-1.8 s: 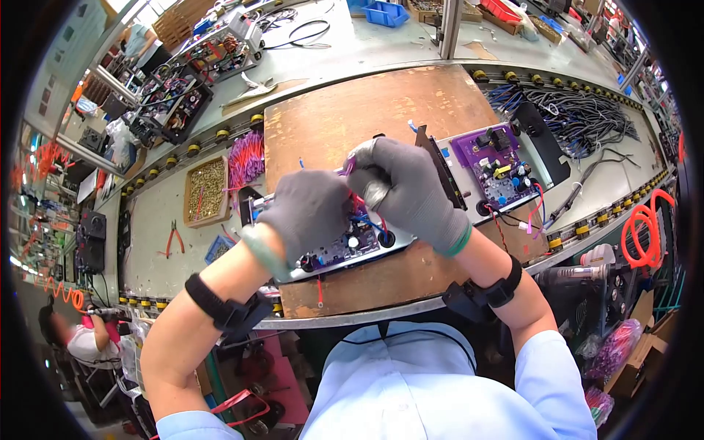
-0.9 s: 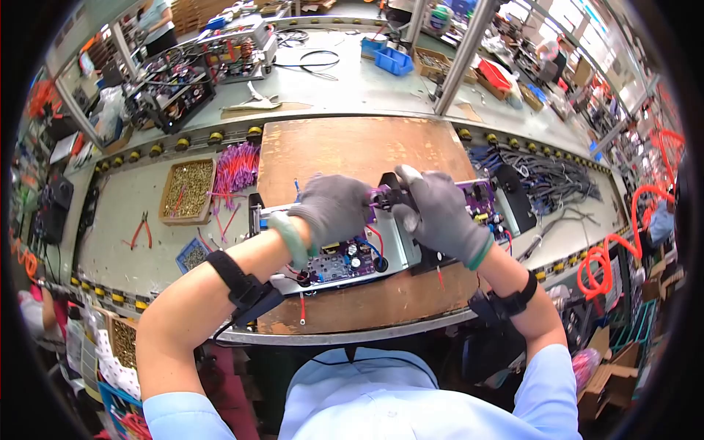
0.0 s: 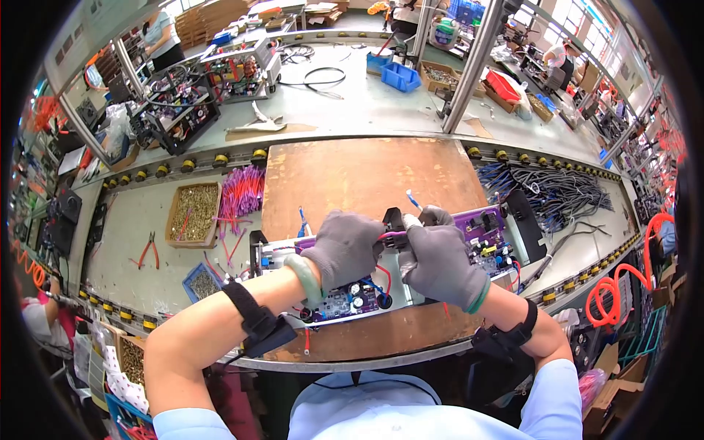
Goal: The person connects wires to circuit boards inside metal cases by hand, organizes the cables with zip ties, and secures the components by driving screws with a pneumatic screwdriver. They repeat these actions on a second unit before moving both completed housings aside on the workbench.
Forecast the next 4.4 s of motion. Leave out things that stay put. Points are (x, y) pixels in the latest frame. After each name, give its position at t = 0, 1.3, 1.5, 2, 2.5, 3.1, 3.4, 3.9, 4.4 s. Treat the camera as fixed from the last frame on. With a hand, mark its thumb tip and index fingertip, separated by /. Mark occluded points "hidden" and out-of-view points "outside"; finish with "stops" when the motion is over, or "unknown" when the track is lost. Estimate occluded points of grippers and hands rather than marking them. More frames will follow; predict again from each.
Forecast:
metal housing with purple circuit board: (333, 275) (345, 272) (346, 273) (343, 287) (261, 284) (231, 275) stops
metal housing with purple circuit board: (479, 244) (479, 244) (479, 244) (478, 250) (414, 264) (388, 266) stops
large wooden pallet board: (372, 231) (372, 231) (372, 231) (372, 231) (355, 243) (334, 238) stops
short red wire with purple connectors: (388, 234) (381, 235) (384, 238) hidden hidden (249, 256) stops
left hand: (378, 250)/(371, 245) (380, 239)/(372, 242) (381, 247)/(376, 245) (453, 254)/(429, 209) (366, 270)/(348, 219) (330, 276)/(317, 234) stops
right hand: (405, 251)/(410, 233) (403, 256)/(409, 213) (404, 256)/(409, 214) (536, 200)/(542, 184) (481, 261)/(486, 260) (433, 215)/(421, 209) (420, 228)/(404, 213) (431, 231)/(429, 226) (435, 233)/(433, 225)

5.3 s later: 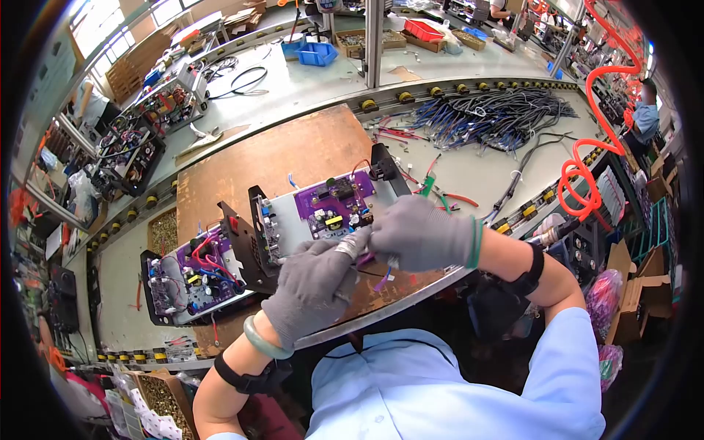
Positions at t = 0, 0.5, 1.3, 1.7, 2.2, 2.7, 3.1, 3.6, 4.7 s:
left hand: (346, 271)/(364, 241) (349, 250)/(348, 217) (311, 209)/(302, 178) (266, 219)/(241, 193) (264, 216)/(244, 180) (358, 189)/(353, 207) (292, 202)/(283, 188) (263, 217)/(240, 189) (319, 329)/(323, 333)
right hand: (388, 258)/(388, 248) (371, 197)/(367, 193) (369, 201)/(370, 201) (367, 209)/(368, 207) (367, 213)/(366, 208) (368, 205)/(366, 198) (363, 192)/(368, 193) (374, 198)/(371, 197) (322, 254)/(314, 249)

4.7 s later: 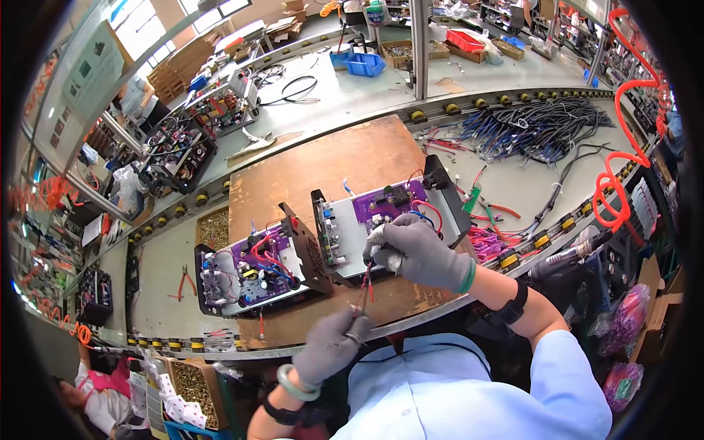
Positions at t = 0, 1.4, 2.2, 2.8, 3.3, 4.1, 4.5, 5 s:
left hand: (369, 325)/(372, 329) (339, 209)/(343, 219) (335, 217)/(334, 224) (334, 219)/(337, 206) (315, 220)/(313, 225) (316, 224)/(313, 220) (335, 227)/(330, 215) (337, 232)/(335, 222)
right hand: (379, 255)/(373, 250) (363, 252)/(352, 240) (364, 236)/(366, 226) (342, 225)/(338, 214) (352, 221)/(352, 220) (348, 222)/(348, 215) (334, 230)/(325, 185) (338, 227)/(332, 229)

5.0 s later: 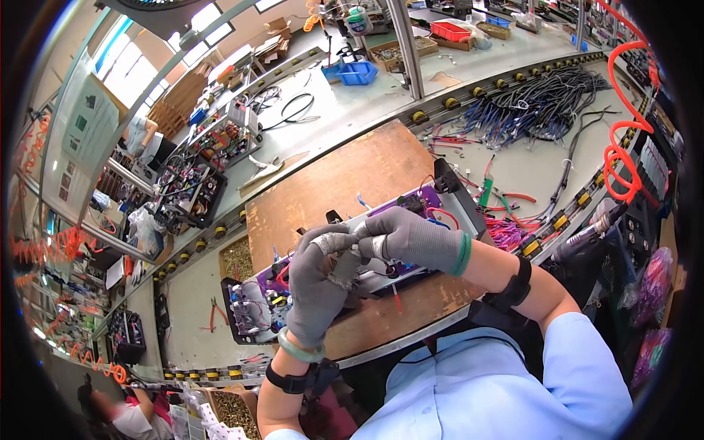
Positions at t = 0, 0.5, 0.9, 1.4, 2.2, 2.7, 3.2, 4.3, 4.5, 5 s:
metal housing with purple circuit board: (405, 231) (405, 231) (403, 233) (405, 229) (412, 226) (418, 224) stops
thin wire with white plugs: hidden hidden hidden hidden hidden (463, 168) (485, 154) (395, 212) (396, 219) (418, 200)
left hand: (355, 253)/(353, 243) (337, 258)/(339, 242) (347, 268)/(332, 254) (346, 263)/(338, 251) (367, 259)/(359, 251) (381, 263)/(364, 248) (373, 260)/(360, 245) (372, 263)/(354, 257) (372, 260)/(353, 257) (362, 255)/(341, 239)
right hand: (357, 248)/(351, 249) (345, 255)/(343, 257) (361, 239)/(361, 234) (356, 246)/(355, 237) (477, 220)/(474, 196) (461, 170)/(464, 166) (477, 122)/(474, 123) (412, 217)/(416, 211) (409, 216)/(412, 212) (429, 197)/(423, 188)

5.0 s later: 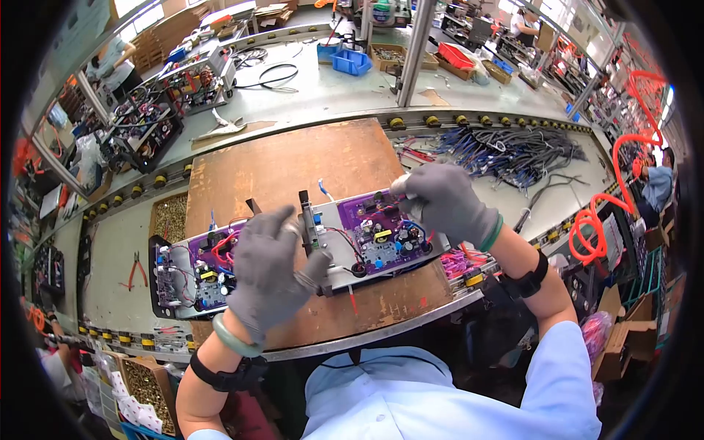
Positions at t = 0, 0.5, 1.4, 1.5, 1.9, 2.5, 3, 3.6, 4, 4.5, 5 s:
metal housing with purple circuit board: (374, 233) (374, 233) (375, 231) (374, 231) (375, 232) (360, 229) (360, 227) (361, 220) (365, 221) (376, 233) (376, 233)
thin wire with white plugs: (391, 205) (347, 209) (324, 205) (324, 206) (319, 206) (342, 205) stops
short red wire with purple connectors: hidden hidden hidden hidden hidden hidden hidden (467, 231) (484, 224) (464, 264) (425, 286)
short black wire with purple connector: hidden hidden hidden hidden hidden hidden hidden (465, 225) (492, 211) (479, 253) (445, 272)
left hand: (319, 249)/(298, 224) (341, 219)/(339, 205) (315, 226)/(297, 238) (312, 227)/(295, 239) (319, 227)/(300, 239) (305, 223)/(290, 233) (316, 219)/(297, 218) (298, 214)/(287, 213) (314, 220)/(297, 204) (453, 306)/(447, 301) (405, 314)/(399, 318)
right hand: (402, 204)/(398, 193) (342, 218)/(340, 202) (335, 211)/(335, 209) (337, 211)/(336, 209) (330, 215)/(328, 212) (441, 239)/(445, 226) (451, 232)/(452, 231) (461, 236)/(461, 235) (475, 223)/(474, 226) (451, 288)/(440, 279) (406, 312)/(398, 303)

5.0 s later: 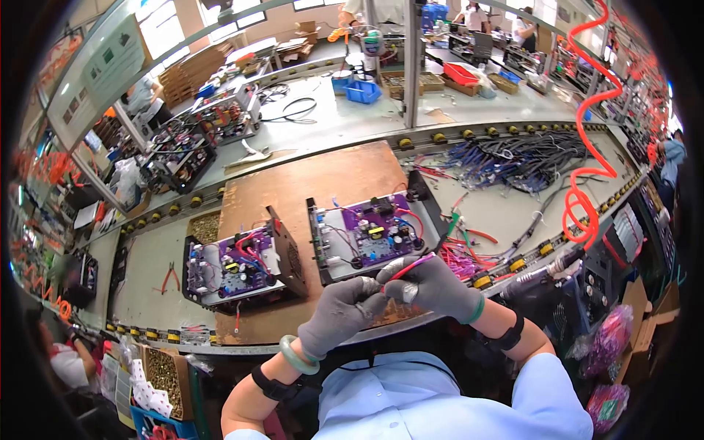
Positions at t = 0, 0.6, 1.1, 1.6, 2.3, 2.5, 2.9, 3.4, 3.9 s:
short red wire with purple connectors: (406, 268) (424, 248) (304, 200) (367, 208) (377, 215) (375, 192) (372, 195) (398, 219) (403, 185)
short black wire with purple connector: (422, 254) (453, 233) (411, 211) (409, 205) (386, 207) (405, 187) (403, 190) (398, 194) (417, 180)
left hand: (388, 294)/(385, 299) (400, 272)/(398, 271) (330, 222)/(335, 215) (377, 222)/(378, 216) (377, 221)/(376, 219) (385, 210)/(382, 209) (384, 213)/(380, 213) (388, 218)/(394, 208) (428, 196)/(421, 198)
right hand: (387, 290)/(381, 283) (408, 267)/(404, 255) (402, 217)/(401, 212) (401, 214)/(404, 209) (403, 219)/(400, 216) (400, 203)/(405, 197) (403, 203)/(399, 197) (400, 202)/(398, 194) (428, 190)/(424, 182)

